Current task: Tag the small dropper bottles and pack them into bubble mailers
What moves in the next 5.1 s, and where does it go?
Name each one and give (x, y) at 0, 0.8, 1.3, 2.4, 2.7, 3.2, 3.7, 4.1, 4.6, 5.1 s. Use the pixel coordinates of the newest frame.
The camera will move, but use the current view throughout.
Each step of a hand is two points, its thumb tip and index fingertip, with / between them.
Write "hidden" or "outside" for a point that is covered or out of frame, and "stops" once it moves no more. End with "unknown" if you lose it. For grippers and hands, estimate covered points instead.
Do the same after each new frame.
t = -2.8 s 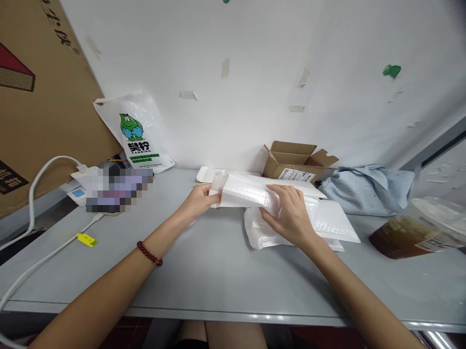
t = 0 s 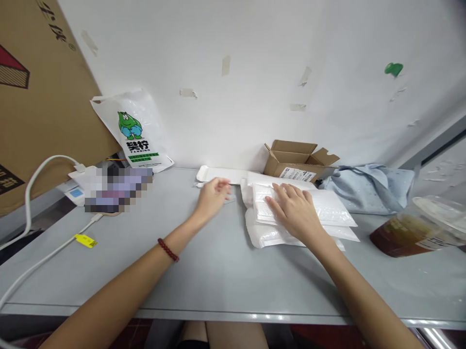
white bubble mailer: (226, 174) (225, 162) (223, 167) (254, 174) (281, 189) (290, 199) (295, 215) (305, 216) (304, 216) (300, 221)
small dropper bottle: hidden (227, 199) (227, 199) (227, 199) hidden hidden hidden (226, 199) (231, 181) (245, 198)
left hand: (228, 186)/(230, 183) (202, 169)/(199, 161) (195, 171)/(195, 169) (208, 178)/(208, 178) (237, 199)/(239, 202) (236, 203)/(241, 195) (239, 197)/(236, 203) (214, 203)/(215, 203) (216, 183)/(215, 189) (242, 204)/(240, 207)
right hand: (269, 197)/(272, 186) (271, 195)/(274, 189) (270, 196)/(273, 191) (266, 202)/(269, 179) (278, 198)/(265, 184) (265, 216)/(249, 201) (266, 214)/(258, 188) (267, 208)/(262, 191) (266, 209)/(261, 191) (263, 213)/(256, 195)

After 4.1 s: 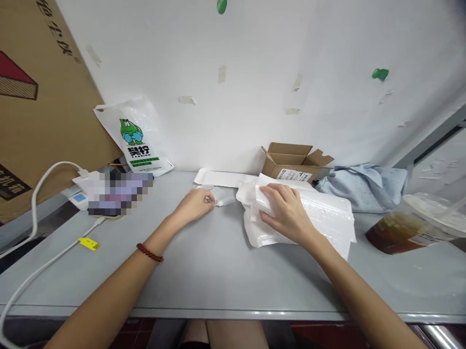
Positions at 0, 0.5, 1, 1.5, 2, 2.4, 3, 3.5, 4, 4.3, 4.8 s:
white bubble mailer: (300, 215) (299, 215) (295, 220) (295, 215) (299, 215) (298, 216) (296, 216) (295, 216) (294, 220) (292, 222) (290, 221)
small dropper bottle: (225, 201) (229, 183) (242, 199) hidden hidden hidden hidden hidden hidden hidden hidden
small dropper bottle: (217, 198) (217, 198) (217, 198) (217, 198) (221, 199) (230, 186) (223, 207) (233, 187) (243, 202) (244, 206) (244, 208)
left hand: (213, 204)/(214, 205) (214, 186)/(213, 191) (240, 205)/(238, 208) (217, 194)/(219, 199) (213, 203)/(211, 208) (225, 189)/(221, 193) (224, 185)/(216, 194) (219, 177)/(217, 183) (235, 199)/(235, 200) (237, 201)/(236, 201) (244, 206)/(232, 203)
right hand: (264, 208)/(259, 192) (264, 209)/(258, 192) (261, 213)/(254, 196) (262, 209)/(259, 192) (263, 207)/(262, 190) (262, 208)/(260, 192) (261, 209)/(259, 192) (260, 210)/(258, 193) (260, 212)/(255, 195) (257, 219)/(248, 201) (258, 220)/(248, 204)

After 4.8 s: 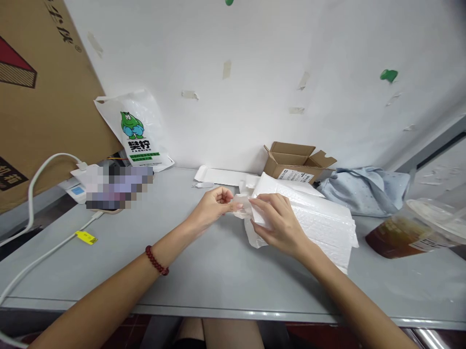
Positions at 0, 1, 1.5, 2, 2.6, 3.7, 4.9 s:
white bubble mailer: (291, 222) (267, 206) (260, 202) (260, 205) (274, 191) (278, 185) (280, 199)
left hand: (245, 205)/(232, 201) (223, 183)/(221, 188) (226, 186)/(225, 190) (233, 197)/(228, 198) (208, 193)/(202, 196) (203, 187)/(198, 191) (239, 189)/(231, 208)
right hand: (259, 219)/(249, 203) (252, 225)/(255, 189) (265, 216)/(260, 195) (263, 215)/(254, 196) (271, 201)/(272, 183) (279, 197)/(283, 177) (273, 206)/(255, 197)

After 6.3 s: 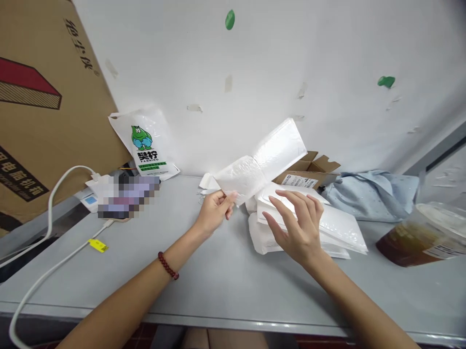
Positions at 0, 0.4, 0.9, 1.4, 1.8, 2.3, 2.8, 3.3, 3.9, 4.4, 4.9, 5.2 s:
white bubble mailer: (258, 165) (286, 202) (307, 193) stops
white bubble mailer: (209, 181) (209, 181) (209, 181) (209, 181) (218, 170) (197, 171) (261, 191) (285, 212) (286, 217) (288, 219) (287, 219) (284, 226)
left hand: (239, 192)/(234, 203) (252, 203)/(243, 222) (219, 187)/(221, 194) (213, 187)/(213, 196) (194, 173)/(195, 168) (156, 161)/(146, 161) (224, 185)/(215, 182) (247, 211)/(242, 221) (245, 214)/(240, 224) (245, 214)/(236, 226) (245, 206)/(240, 214) (246, 208)/(240, 218)
right hand: (269, 210)/(270, 200) (276, 211)/(263, 200) (289, 202)/(281, 206) (272, 204)/(269, 202) (284, 205)/(270, 202) (277, 206)/(269, 204) (267, 215)/(260, 197) (259, 231)/(256, 196) (264, 229)/(257, 197) (266, 229)/(259, 198) (265, 223)/(257, 202) (263, 227)/(247, 211)

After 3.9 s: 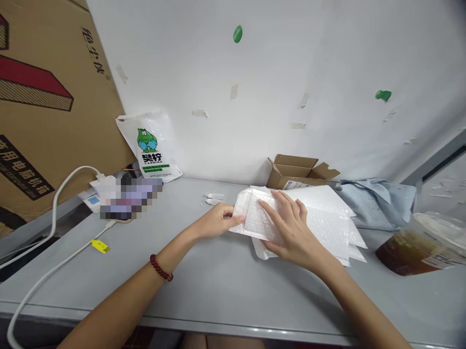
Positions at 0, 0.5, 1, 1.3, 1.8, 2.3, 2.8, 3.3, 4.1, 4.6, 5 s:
small dropper bottle: (214, 202) (214, 202) (214, 202) (214, 202) (214, 202) (225, 192) hidden hidden hidden hidden hidden
small dropper bottle: (216, 196) (216, 196) (216, 196) (216, 196) (216, 196) (216, 196) (215, 196) (215, 196) (243, 209) hidden hidden
left hand: (248, 218)/(242, 229) (248, 219)/(238, 230) (247, 211)/(242, 219) (249, 213)/(242, 222) (204, 201)/(205, 199) (214, 194)/(213, 197) (236, 206)/(242, 205) (205, 198)/(207, 195) (239, 215)/(240, 219) (242, 209)/(237, 218) (246, 216)/(241, 224)
right hand: (266, 234)/(260, 203) (267, 234)/(262, 203) (267, 228)/(260, 207) (264, 232)/(250, 216) (278, 217)/(272, 199) (273, 219)/(269, 200) (269, 224)/(262, 206) (267, 223)/(264, 204) (269, 226)/(262, 208) (275, 226)/(264, 207) (277, 224)/(264, 207)

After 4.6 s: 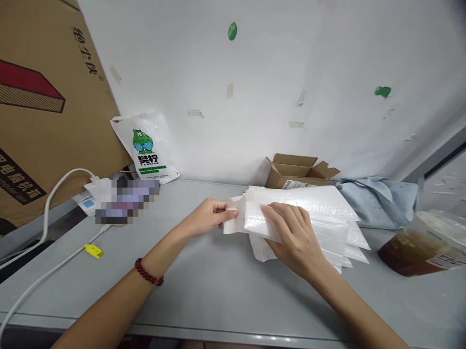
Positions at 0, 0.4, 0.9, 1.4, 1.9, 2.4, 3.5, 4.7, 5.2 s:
white bubble mailer: (285, 224) (287, 220) (281, 228) (283, 227) (277, 220) (275, 212) (306, 217) (303, 202) (306, 188)
left hand: (239, 211)/(234, 220) (243, 217)/(238, 226) (247, 234)/(242, 235) (251, 231)/(242, 236) (249, 217)/(253, 210) (250, 221)/(252, 219) (250, 223)/(261, 223) (274, 219)/(291, 199) (270, 200)/(270, 196)
right hand: (273, 227)/(261, 208) (276, 225)/(262, 208) (272, 230)/(254, 220) (270, 231)/(252, 221) (274, 227)/(255, 214) (277, 224)/(254, 208) (275, 221)/(267, 224) (297, 197)/(292, 198) (296, 213)/(300, 203)

